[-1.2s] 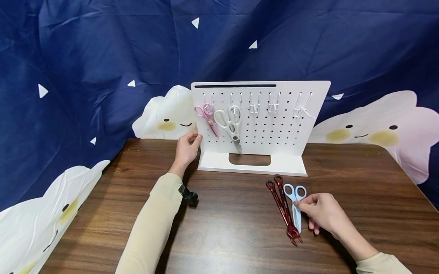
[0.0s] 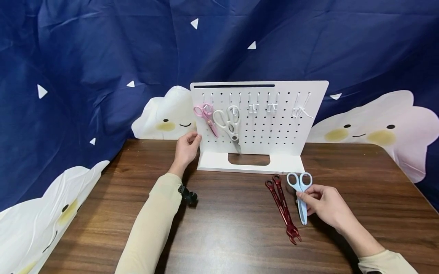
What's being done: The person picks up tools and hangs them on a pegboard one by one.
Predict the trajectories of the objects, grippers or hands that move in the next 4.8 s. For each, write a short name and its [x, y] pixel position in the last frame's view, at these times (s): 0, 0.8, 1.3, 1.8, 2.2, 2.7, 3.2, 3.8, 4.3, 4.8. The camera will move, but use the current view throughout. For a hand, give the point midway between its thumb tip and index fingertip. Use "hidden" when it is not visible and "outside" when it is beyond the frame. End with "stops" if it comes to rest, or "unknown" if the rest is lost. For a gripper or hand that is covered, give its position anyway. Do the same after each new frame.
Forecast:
light blue scissors: [301, 194] [296, 178] [289, 167] [280, 158] [272, 151] [264, 142] [258, 132] [256, 128] [254, 125] [252, 122]
right hand: [303, 197] [298, 177] [293, 165] [284, 158] [278, 150] [270, 142] [263, 132] [261, 128] [260, 126] [258, 123]

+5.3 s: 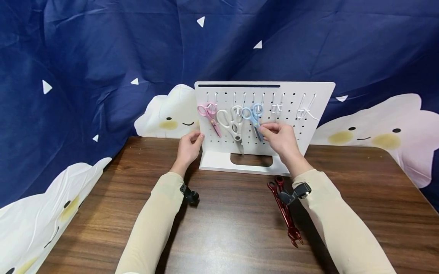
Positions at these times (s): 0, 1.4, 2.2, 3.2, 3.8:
red combination wrench: [287, 208] [287, 208] [288, 207] [288, 208] [291, 199]
right hand: [265, 128] [288, 181] [290, 198] [289, 202] [291, 192]

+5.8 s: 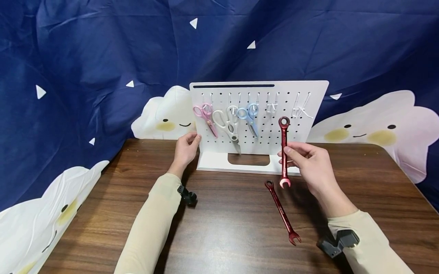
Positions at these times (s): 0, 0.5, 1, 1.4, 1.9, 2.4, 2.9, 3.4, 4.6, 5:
red combination wrench: [285, 152] [280, 144] [276, 142] [273, 137] [271, 132] [270, 127] stops
right hand: [287, 146] [282, 138] [280, 136] [278, 133] [275, 130] [275, 126] [276, 126] [278, 133] [287, 166] [289, 175]

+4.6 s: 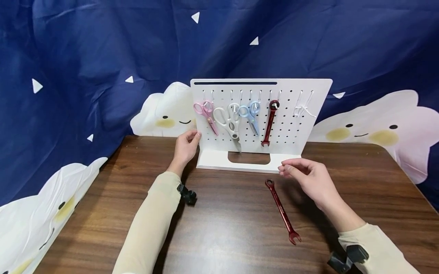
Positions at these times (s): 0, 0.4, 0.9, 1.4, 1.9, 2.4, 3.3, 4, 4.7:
red combination wrench: [282, 212] [282, 212] [282, 212] [282, 212] [282, 212] [283, 212] [289, 214] [291, 210] [295, 203]
right hand: [288, 165] [291, 174] [293, 185] [289, 197] [284, 205] [284, 207] [289, 211] [289, 206] [293, 198]

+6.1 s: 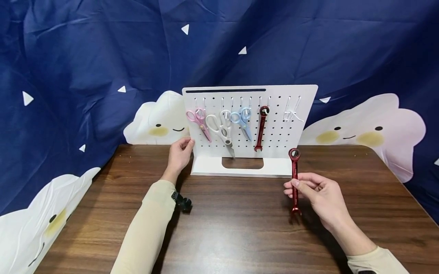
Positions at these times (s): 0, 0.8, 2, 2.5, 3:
red combination wrench: [295, 184] [300, 171] [300, 151] [294, 143] [290, 139]
right hand: [295, 181] [301, 166] [301, 148] [295, 141] [292, 137]

